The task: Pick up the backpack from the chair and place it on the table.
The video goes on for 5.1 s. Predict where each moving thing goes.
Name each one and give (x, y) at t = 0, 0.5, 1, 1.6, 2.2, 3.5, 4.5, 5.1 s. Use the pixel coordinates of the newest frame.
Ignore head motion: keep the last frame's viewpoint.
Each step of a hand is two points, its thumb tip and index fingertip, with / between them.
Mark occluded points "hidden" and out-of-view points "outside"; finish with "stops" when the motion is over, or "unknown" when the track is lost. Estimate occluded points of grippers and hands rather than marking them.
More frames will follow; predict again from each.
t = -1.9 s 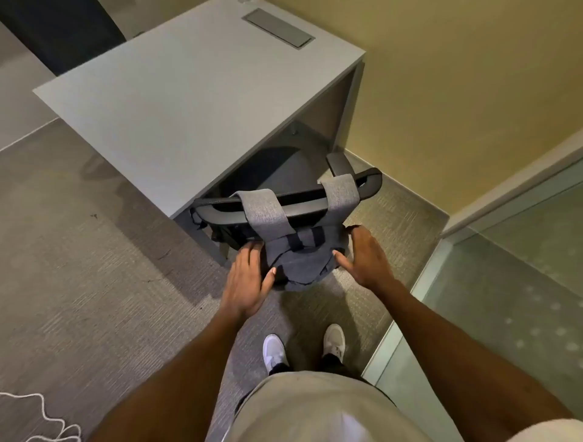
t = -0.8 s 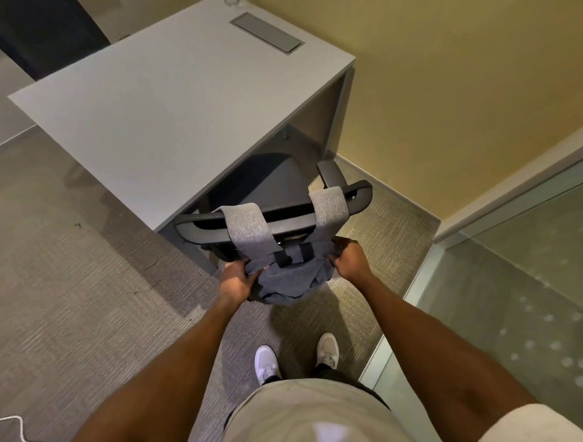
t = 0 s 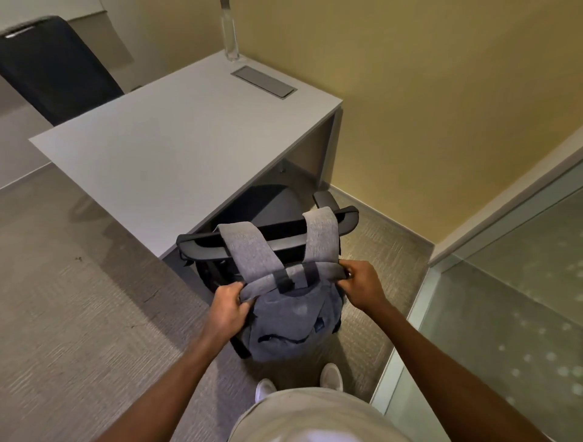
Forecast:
gray backpack: (291, 310) (294, 291) (309, 307) (287, 336) (252, 347) (347, 339) (516, 130) (424, 49)
left hand: (248, 299)/(245, 304) (263, 273)/(266, 277) (284, 283)/(287, 291) (273, 305)/(270, 314) (243, 316)/(238, 327) (343, 290)/(330, 304) (504, 83)/(511, 84) outside/(399, 16)
right hand: (336, 280)/(337, 283) (339, 202)/(329, 216) (373, 218)/(379, 216) (345, 242)/(343, 252) (232, 243)/(233, 233) (409, 326)/(417, 299) (575, 112)/(582, 100) (452, 28)/(452, 29)

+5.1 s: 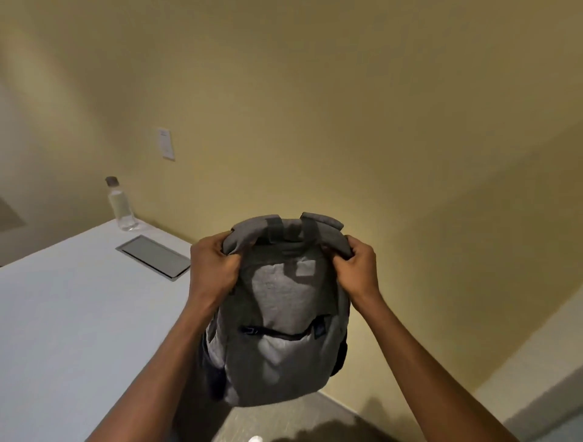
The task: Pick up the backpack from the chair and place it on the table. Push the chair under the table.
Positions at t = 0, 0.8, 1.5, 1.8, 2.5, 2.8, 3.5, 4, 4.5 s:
gray backpack: (279, 312) (193, 240) (196, 239) (204, 239) (205, 237) (204, 234) (199, 234) stops
left hand: (245, 240)/(240, 256) (181, 184)/(180, 183) (180, 182)/(176, 186) (184, 192)/(176, 194) (186, 200)/(175, 196) (183, 206)/(176, 204) (192, 309)/(177, 297) (173, 420)/(159, 399) outside
right hand: (328, 250)/(329, 252) (221, 203)/(227, 207) (218, 194)/(220, 197) (228, 193)/(232, 201) (225, 203)/(239, 198) (226, 207)/(242, 197) (250, 285)/(263, 263) (215, 387)/(223, 360) outside

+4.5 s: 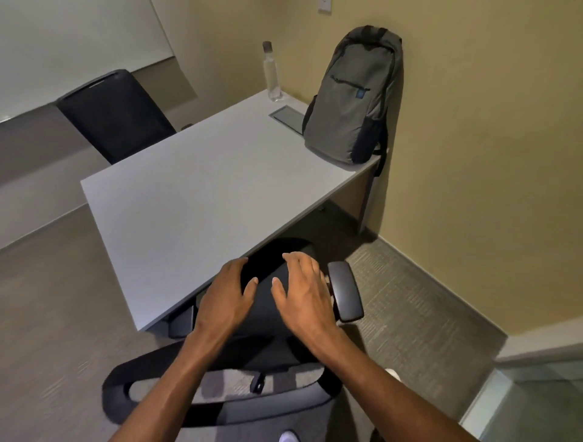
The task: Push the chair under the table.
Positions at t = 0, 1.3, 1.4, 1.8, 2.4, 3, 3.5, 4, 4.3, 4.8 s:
black office chair with armrests: (255, 342) (223, 374) (223, 373) (225, 364) (250, 340) (291, 303) (308, 275) (317, 244) (316, 232) (313, 214)
left hand: (254, 277)/(245, 259) (186, 381)/(186, 352) (187, 379)/(190, 364) (190, 368)/(192, 361) (226, 342)/(220, 353) (297, 302)/(283, 311) (334, 271)/(315, 282) (328, 233)/(314, 247) (323, 219)/(312, 234) (307, 199)/(299, 215)
right hand: (276, 276)/(285, 254) (232, 376)/(254, 365) (234, 376)/(256, 367) (240, 373)/(256, 367) (274, 338)/(285, 334) (332, 283)/(336, 278) (357, 247)/(355, 244) (349, 216)/(351, 217) (342, 204)/(346, 205) (326, 182)/(329, 186)

